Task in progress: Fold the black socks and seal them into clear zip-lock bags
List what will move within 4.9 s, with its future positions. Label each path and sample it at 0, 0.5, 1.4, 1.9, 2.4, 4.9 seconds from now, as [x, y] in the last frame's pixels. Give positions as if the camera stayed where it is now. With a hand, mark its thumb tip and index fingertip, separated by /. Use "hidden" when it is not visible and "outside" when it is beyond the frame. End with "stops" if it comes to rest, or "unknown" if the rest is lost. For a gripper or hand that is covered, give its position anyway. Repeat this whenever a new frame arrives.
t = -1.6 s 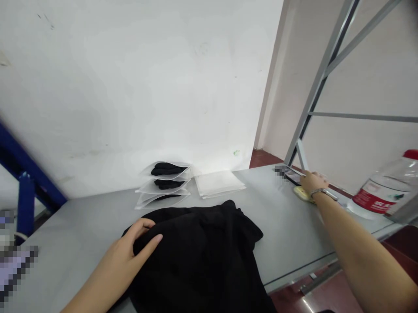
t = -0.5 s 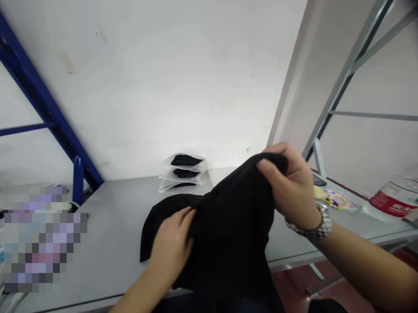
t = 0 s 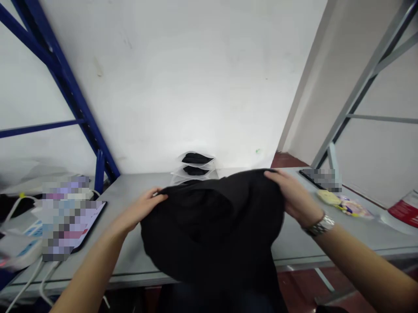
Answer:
black garment: [216, 230] [215, 236] [216, 222] [225, 220] [224, 235] [226, 237]
black garment: [197, 158] [197, 158] [197, 158] [197, 158] [197, 158] [226, 176]
clear zip-lock bag: [196, 159] [196, 159] [196, 159] [196, 159] [196, 159] [206, 176]
left hand: [167, 196]/[164, 192] [197, 212]/[192, 209] [157, 192]/[157, 196] [153, 204]/[153, 191] [171, 194]/[169, 196] [184, 178]/[189, 180]

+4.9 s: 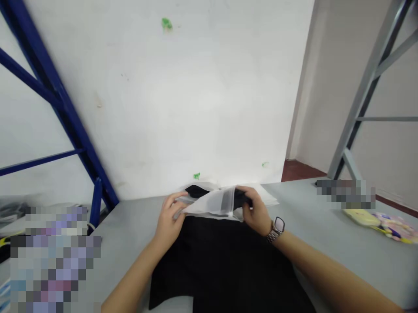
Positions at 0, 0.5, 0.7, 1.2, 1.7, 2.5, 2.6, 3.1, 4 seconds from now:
black garment: [232, 200] [234, 216] [225, 245] [225, 245] [225, 252] [221, 228] [220, 228] [211, 207] [210, 240]
clear zip-lock bag: [209, 203] [141, 182] [144, 220] [206, 222] [243, 191] stops
left hand: [184, 205]/[189, 208] [152, 194]/[147, 196] [158, 198]/[161, 196] [181, 208]/[180, 213] [216, 267]/[218, 243] [218, 246]/[222, 231] [211, 236]/[216, 232] [162, 197]/[164, 198] [167, 203]/[165, 201]
right hand: [244, 198]/[239, 191] [235, 199]/[234, 195] [230, 212]/[217, 200] [227, 217]/[214, 210] [264, 191]/[254, 190] [227, 223]/[218, 211] [227, 223]/[218, 213] [245, 194]/[243, 192] [253, 188]/[252, 190]

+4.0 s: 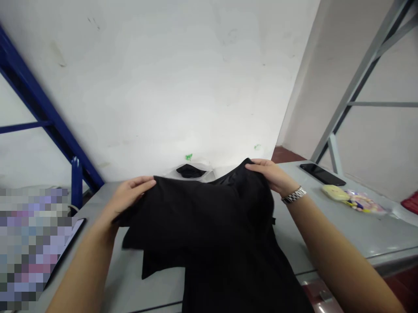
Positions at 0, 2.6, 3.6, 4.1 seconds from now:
black garment: [202, 217] hidden [217, 238] [220, 244]
left hand: [157, 183]/[155, 181] [171, 185]/[189, 199] unknown

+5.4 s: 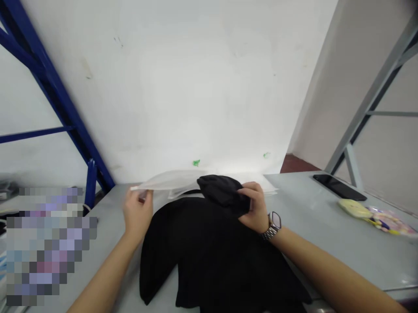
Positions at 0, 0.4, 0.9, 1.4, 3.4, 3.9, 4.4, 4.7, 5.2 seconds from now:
black garment: [224, 193] [217, 232] [204, 222] [187, 195] [212, 225] [211, 235] [209, 250] [212, 244] [199, 248]
clear zip-lock bag: [171, 182] [209, 203] [246, 179] [248, 182] stops
left hand: [153, 190]/[154, 191] [183, 206]/[189, 199] [201, 240]/[204, 216] [176, 198]/[179, 192] [173, 196]/[174, 195] [171, 195]/[175, 192] [152, 191]/[160, 194] [151, 271]/[160, 251] [132, 205]/[132, 196]
right hand: [231, 206]/[231, 192] [234, 182]/[228, 177] [271, 175]/[270, 168] [220, 222]/[210, 192] [248, 184]/[250, 189] unknown

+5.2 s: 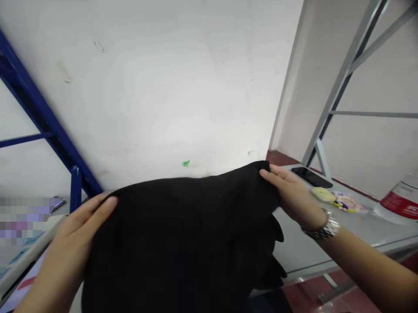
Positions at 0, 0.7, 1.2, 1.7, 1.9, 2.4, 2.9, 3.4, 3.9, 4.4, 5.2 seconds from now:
black garment: [189, 239] [205, 237] [201, 244] stops
black garment: [185, 191] [185, 191] [179, 190] [177, 181] [189, 184] [193, 233] [193, 233] [188, 231] [203, 216] [203, 212] [204, 185]
clear zip-lock bag: [184, 185] [184, 185] [180, 185] [178, 193] [167, 194] [191, 175] [232, 174] stops
left hand: [124, 208]/[123, 200] [153, 213]/[153, 205] [175, 198]/[177, 198] [165, 195]/[168, 187] [166, 195]/[170, 196] [167, 195]/[176, 197] [198, 292]/[216, 225] [169, 190]/[170, 193] [163, 187]/[168, 186] [163, 191]/[162, 187] [157, 194]/[159, 196]
right hand: [259, 173]/[254, 174] [249, 213]/[243, 202] [189, 194]/[179, 188] [186, 170]/[184, 170] [199, 173]/[196, 175] [211, 187]/[217, 161] [248, 172]/[250, 171] [219, 235]/[197, 200] [228, 180]/[223, 181] [234, 174]/[234, 174] [260, 156]/[257, 159]

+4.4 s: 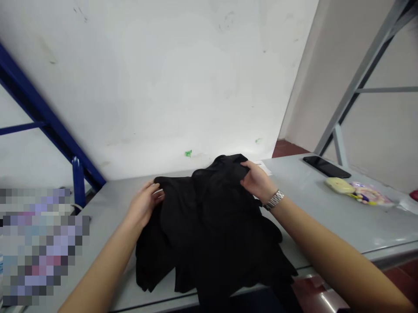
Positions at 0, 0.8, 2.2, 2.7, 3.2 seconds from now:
black garment: [206, 204] [207, 176] [206, 222] [246, 196] [216, 233]
left hand: [163, 182]/[162, 178] [155, 186]/[158, 187] [153, 186]/[155, 183] [165, 193]/[171, 187] [153, 180]/[171, 190]
right hand: [240, 163]/[240, 164] [270, 143]/[267, 146] [232, 178]/[233, 178] [263, 154]/[257, 147] [159, 180]/[156, 172]

